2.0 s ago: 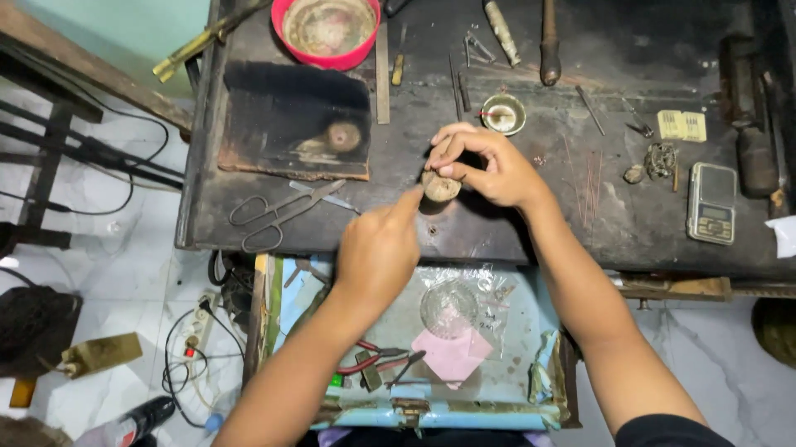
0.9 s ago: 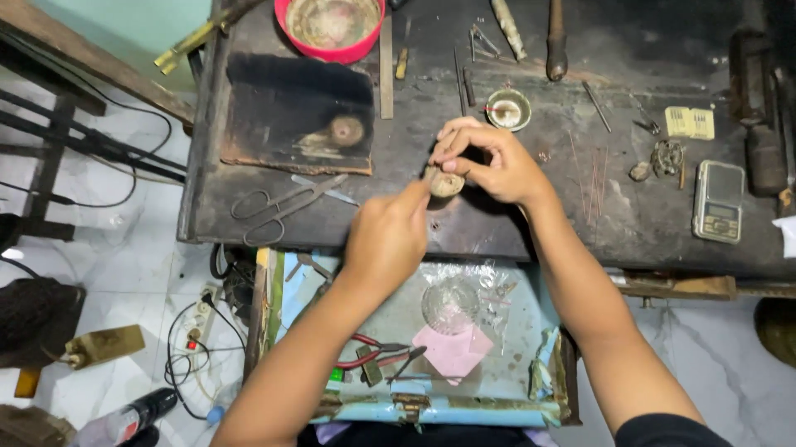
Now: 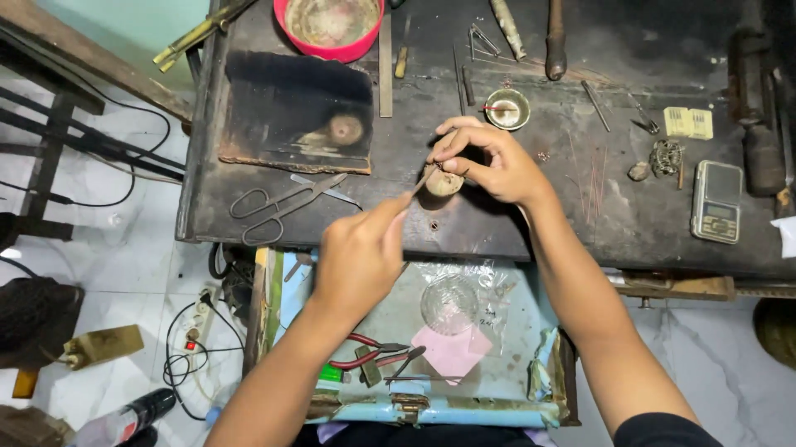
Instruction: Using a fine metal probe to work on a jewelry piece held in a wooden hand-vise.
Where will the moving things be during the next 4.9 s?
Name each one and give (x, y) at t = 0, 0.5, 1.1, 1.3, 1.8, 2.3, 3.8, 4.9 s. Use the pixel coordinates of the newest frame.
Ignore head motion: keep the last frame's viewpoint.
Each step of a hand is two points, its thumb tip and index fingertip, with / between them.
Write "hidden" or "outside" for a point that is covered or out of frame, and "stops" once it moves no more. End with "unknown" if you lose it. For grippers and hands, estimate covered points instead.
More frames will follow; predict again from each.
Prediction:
thin metal file: (422, 183) (421, 191) (431, 183) (434, 172) (425, 180) (418, 194) (430, 169) (434, 167)
left hand: (400, 215)/(411, 202) (403, 221)/(412, 209) (412, 209)/(426, 203) (425, 202)/(436, 189) (406, 212)/(418, 202) (398, 230)/(408, 215) (414, 199)/(428, 184) (419, 202)/(433, 184)

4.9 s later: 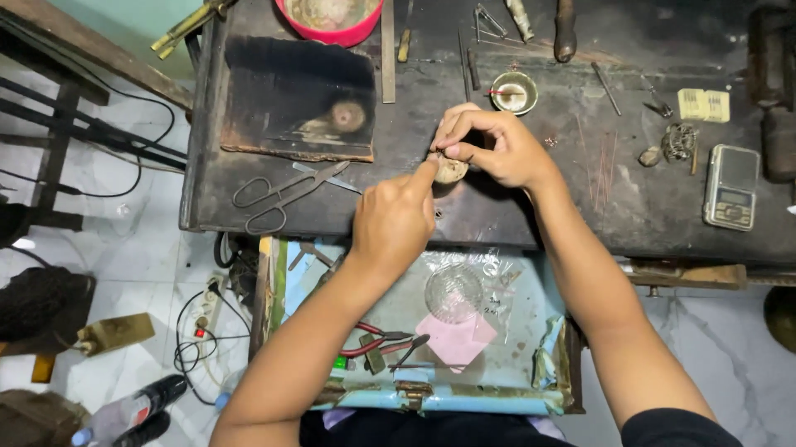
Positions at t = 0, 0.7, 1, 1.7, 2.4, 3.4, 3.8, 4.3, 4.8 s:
thin metal file: (437, 155) (434, 158) (411, 193) (433, 170) (433, 163) (432, 170) (427, 173) (412, 189) (419, 185)
left hand: (421, 191)/(436, 173) (425, 200)/(436, 173) (389, 237)/(401, 218) (417, 192)/(432, 179) (410, 198)/(426, 179) (416, 195)/(429, 181) (407, 210)/(421, 191) (389, 233)/(400, 213) (392, 224)/(406, 205)

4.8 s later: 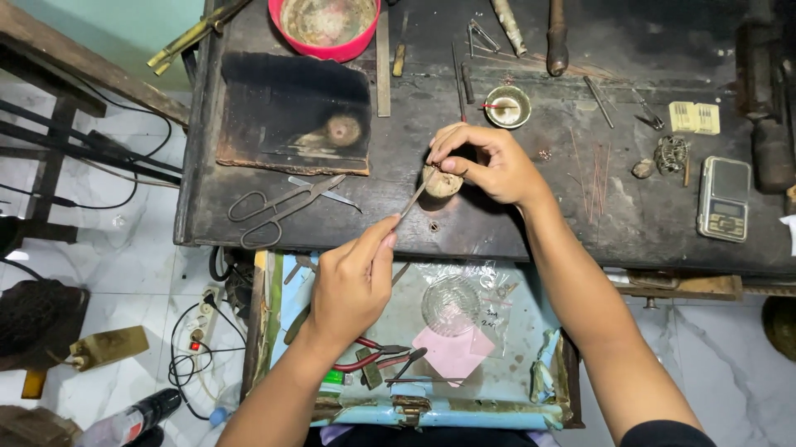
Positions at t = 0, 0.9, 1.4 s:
thin metal file: (415, 196) (418, 192) (423, 182)
left hand: (389, 235)/(403, 216) (392, 229)/(403, 213) (402, 215)/(419, 205)

